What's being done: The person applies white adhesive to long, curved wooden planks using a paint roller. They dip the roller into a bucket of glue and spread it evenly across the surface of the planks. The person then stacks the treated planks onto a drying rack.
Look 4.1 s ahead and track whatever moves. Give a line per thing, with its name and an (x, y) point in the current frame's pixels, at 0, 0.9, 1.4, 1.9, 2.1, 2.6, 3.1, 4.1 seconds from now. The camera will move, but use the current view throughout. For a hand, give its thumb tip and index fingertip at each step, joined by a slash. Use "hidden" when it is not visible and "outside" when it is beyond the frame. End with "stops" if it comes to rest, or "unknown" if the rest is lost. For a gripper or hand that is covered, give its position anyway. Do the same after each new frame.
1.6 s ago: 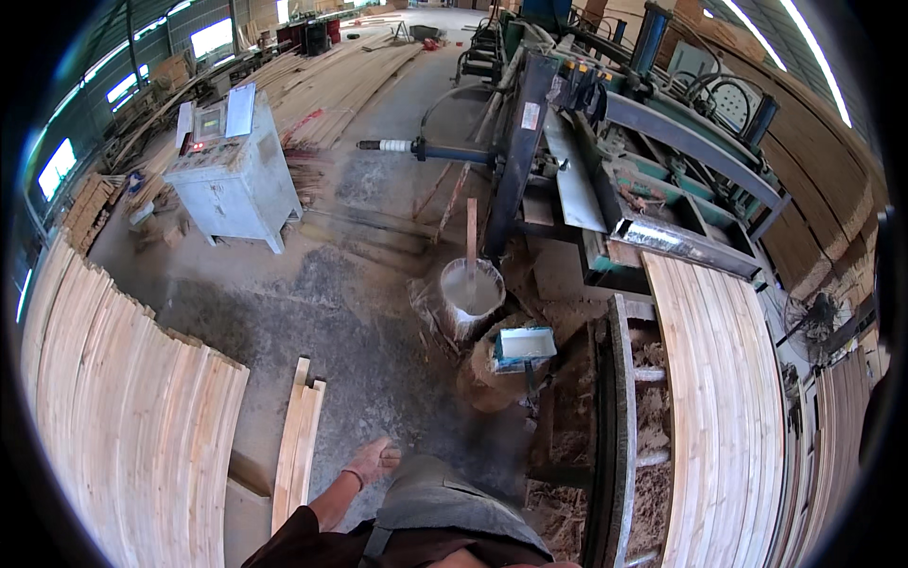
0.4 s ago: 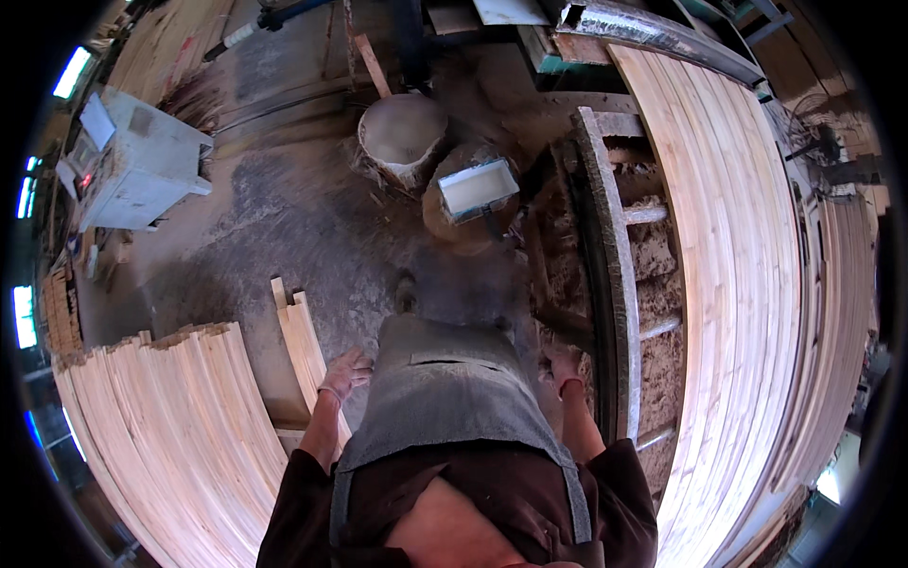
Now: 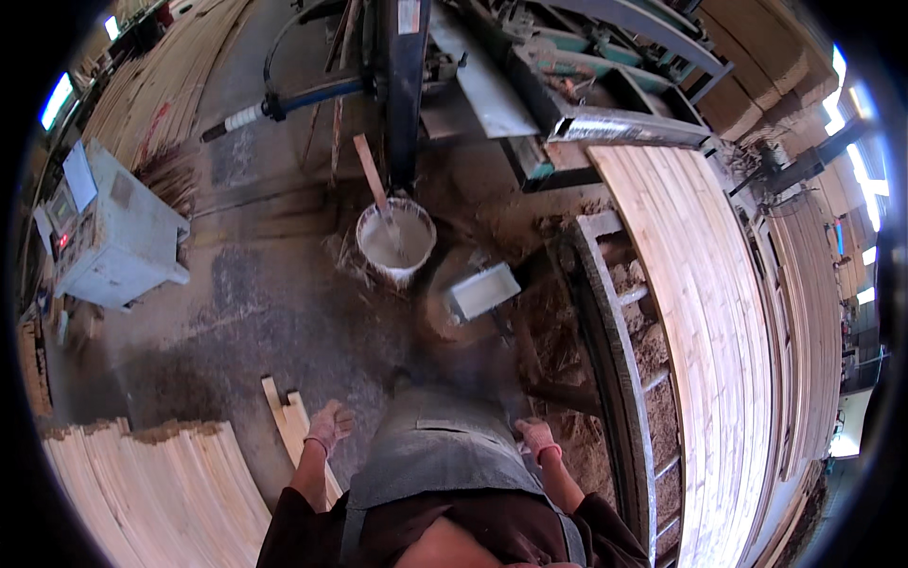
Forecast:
blue rectangular glue tray with black handle: (484, 293) (484, 293) (484, 293) (484, 293) (484, 293) (484, 293) (467, 253) (388, 268)
metal putty knife with black handle: hidden (478, 257) (478, 258) (470, 259) (475, 234) (552, 381) (528, 350) (489, 288)
left hand: (339, 400)/(349, 406) (409, 313)/(406, 325) (461, 284)/(452, 282) (455, 277)/(445, 278) (456, 271)/(445, 273) (514, 338)/(514, 348) (489, 287)/(486, 302) (398, 299)/(393, 316)
right hand: (520, 425)/(520, 426) (494, 370)/(490, 375) (477, 491)/(472, 495) (491, 440)/(485, 445) (488, 349)/(485, 350) (537, 416)/(532, 418) (521, 374)/(521, 377) (506, 299)/(510, 302)

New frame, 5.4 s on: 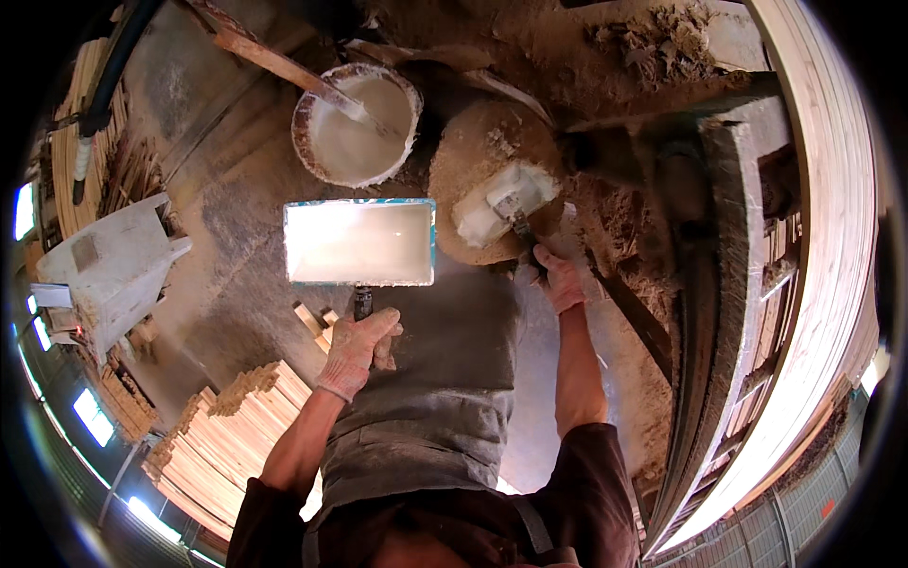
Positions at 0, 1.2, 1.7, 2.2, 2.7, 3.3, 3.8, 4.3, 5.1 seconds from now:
blue rectangular glue tray with black handle: (360, 243) (449, 197) (437, 194) (461, 201) (431, 196) (377, 168) (366, 204) (362, 217) (424, 187)
metal putty knife with black handle: (518, 220) (621, 296) (570, 255) (585, 264) (566, 268) (541, 264) (544, 184) (511, 211) (511, 272)
left hand: (394, 311)/(394, 330) (450, 290)/(443, 308) (430, 280)/(418, 300) (457, 283)/(450, 300) (432, 278)/(431, 296) (398, 246)/(402, 268) (379, 280)/(383, 304) (374, 289)/(379, 310) (427, 266)/(425, 287)
right hand: (542, 243)/(532, 237) (634, 346)/(646, 312) (595, 294)/(597, 262) (596, 312)/(612, 277) (578, 333)/(598, 290) (558, 312)/(570, 282) (542, 203)/(552, 196) (516, 233)/(527, 227) (550, 328)/(555, 286)

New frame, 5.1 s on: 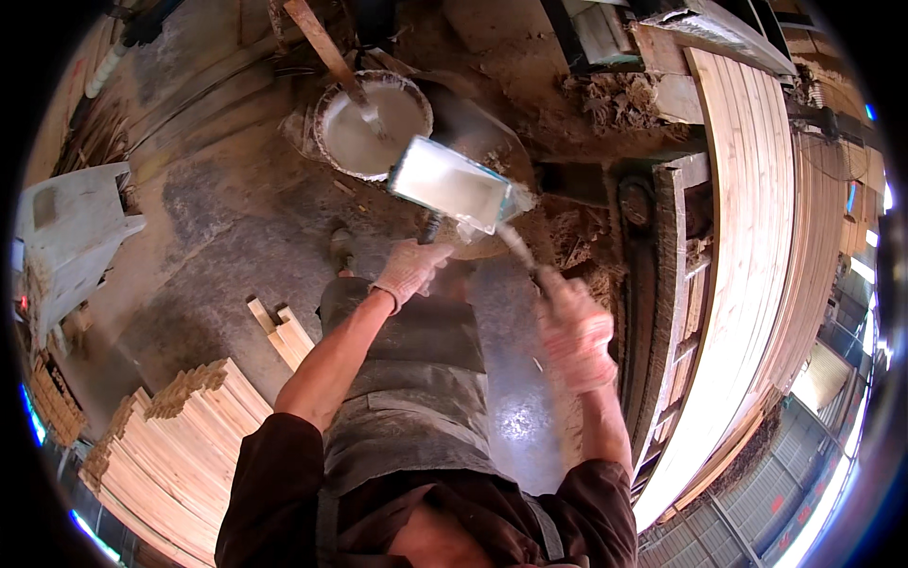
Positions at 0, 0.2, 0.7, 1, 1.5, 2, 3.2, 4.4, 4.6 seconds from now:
blue rectangular glue tray with black handle: (450, 185) (400, 177) (376, 205) (395, 210) (471, 204) (391, 173) (392, 212) (431, 208) (415, 194)
metal putty knife with black handle: (522, 251) (529, 220) (486, 215) (516, 231) (498, 266) (497, 243) (489, 220) (496, 293) (533, 258)
left hand: (446, 246)/(438, 265) (408, 244)/(402, 263) (388, 265)/(387, 286) (403, 271)/(397, 289) (461, 266)/(449, 282) (401, 241)/(397, 262) (408, 274)/(387, 270) (435, 270)/(429, 291) (421, 256)/(418, 276)
right hand: (549, 292)/(553, 263) (534, 234)/(538, 225) (490, 241)/(495, 232) (526, 248)/(532, 233) (515, 317)/(517, 286) (509, 253)/(513, 241) (501, 222)/(506, 220) (528, 312)/(518, 310) (556, 281)/(550, 279)

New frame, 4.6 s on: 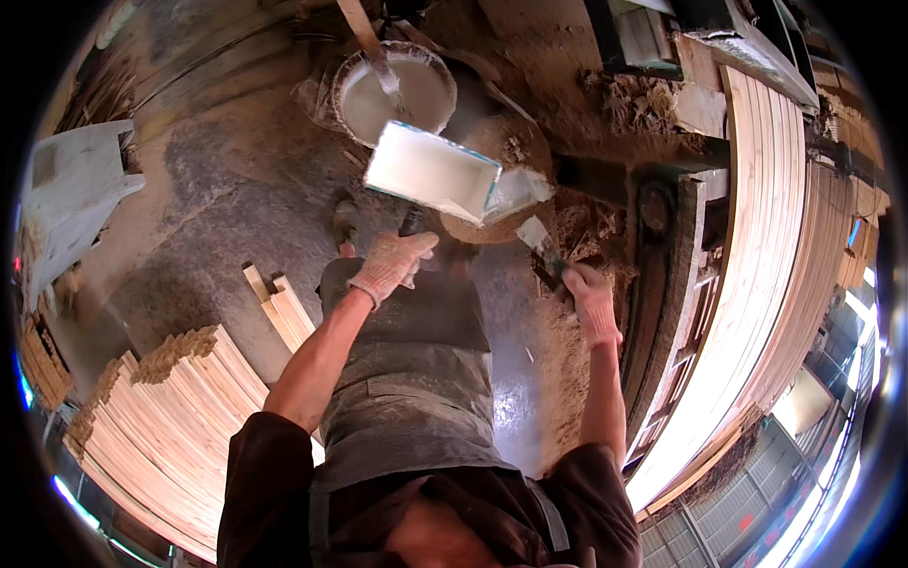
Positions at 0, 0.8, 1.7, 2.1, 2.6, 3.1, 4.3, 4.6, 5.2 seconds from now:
blue rectangular glue tray with black handle: (433, 172) (411, 195) (443, 196) (417, 178) (369, 183) (353, 190) (347, 197) stops
metal putty knife with black handle: (546, 248) (508, 217) (477, 250) (508, 279) (546, 195) (518, 210) (519, 207) (533, 184) (511, 196)
left hand: (434, 237)/(428, 256) (419, 260)/(403, 254) (443, 260)/(437, 277) (421, 240)/(418, 261) (383, 242)/(379, 260) (368, 248)/(367, 270) (363, 252)/(363, 274) (365, 256)/(362, 276) (367, 259)/(365, 279)
right hand: (568, 274)/(560, 272) (518, 220)/(526, 217) (502, 277)/(492, 289) (534, 296)/(523, 305) (554, 212)/(559, 211) (522, 235)/(525, 231) (524, 236)/(530, 236) (542, 211)/(548, 212) (519, 224)/(522, 215)

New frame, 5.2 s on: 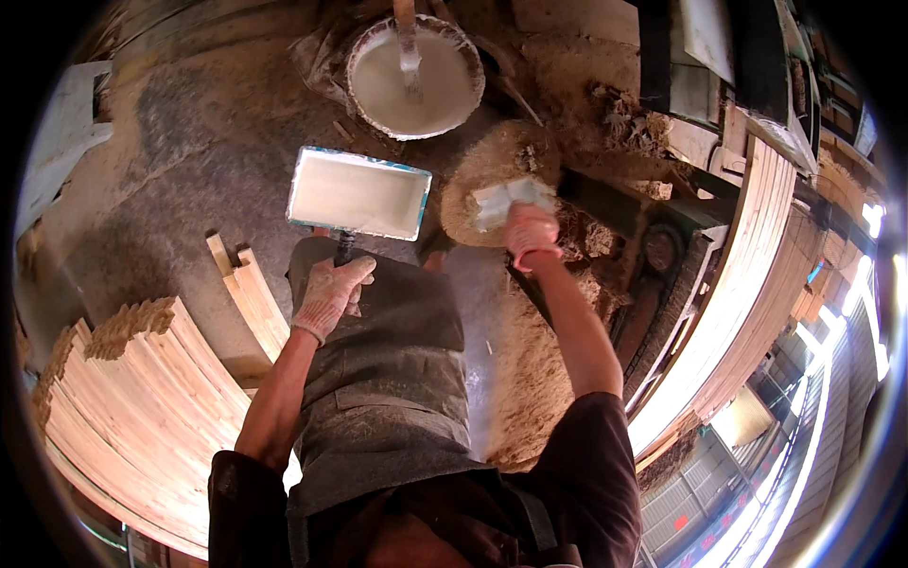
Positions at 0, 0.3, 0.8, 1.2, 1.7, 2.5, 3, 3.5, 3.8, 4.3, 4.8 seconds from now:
blue rectangular glue tray with black handle: (359, 193) (357, 191) (353, 193) (360, 196) (420, 184) (374, 186) (377, 190) (389, 205) (404, 201) (410, 204) (389, 202)
metal putty knife with black handle: (515, 203) (544, 208) (535, 205) (536, 193) (453, 238) (536, 208) (543, 230) (511, 231) (493, 237) (487, 229) (502, 217)
left hand: (371, 261)/(365, 281) (370, 259)/(363, 279) (366, 259)/(361, 279) (371, 263)/(364, 284) (417, 252)/(407, 272) (384, 252)/(375, 268) (386, 258)/(377, 277) (406, 271)/(395, 286) (418, 269)/(406, 283) (421, 269)/(408, 285) (404, 268)/(393, 285)
right hand: (519, 233)/(523, 225) (547, 235)/(550, 232) (531, 224)/(537, 221) (536, 220)/(542, 221) (486, 293)/(481, 259) (528, 242)/(529, 243) (544, 229)/(549, 236) (528, 247)/(533, 241) (513, 276)/(512, 252) (504, 259)/(502, 251) (528, 232)/(527, 231)

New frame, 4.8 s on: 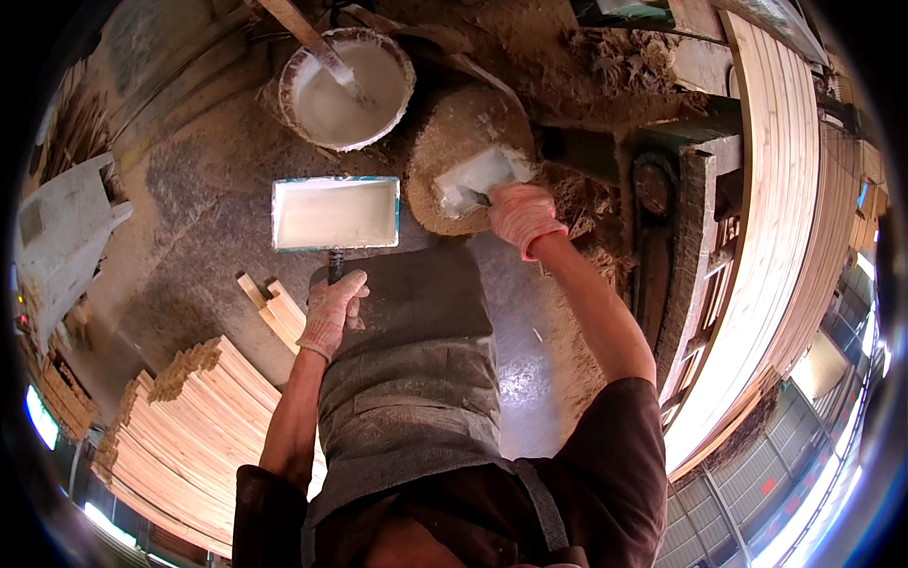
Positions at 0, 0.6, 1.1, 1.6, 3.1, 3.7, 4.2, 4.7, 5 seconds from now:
blue rectangular glue tray with black handle: (336, 214) (348, 219) (359, 219) (376, 198) (332, 207) (363, 200) (350, 191) (382, 171) (466, 176)
metal putty knife with black handle: (475, 197) (455, 204) (507, 179) (485, 246) (510, 179) (414, 270) (468, 197) (536, 304) (541, 343)
left hand: (362, 274)/(362, 292) (371, 278)/(370, 293) (377, 281)/(377, 301) (390, 266)/(387, 286) (352, 274)/(353, 285) (375, 271)/(363, 263) (365, 264)/(364, 287) (406, 248)/(406, 266) (500, 232)/(498, 255)
right hand: (507, 206)/(507, 206) (477, 217)/(482, 215) (527, 192)/(531, 181) (495, 282)/(488, 262) (529, 199)/(536, 191) (443, 302)/(438, 326) (489, 236)/(501, 214) (543, 332)/(544, 329) (545, 353)/(536, 359)

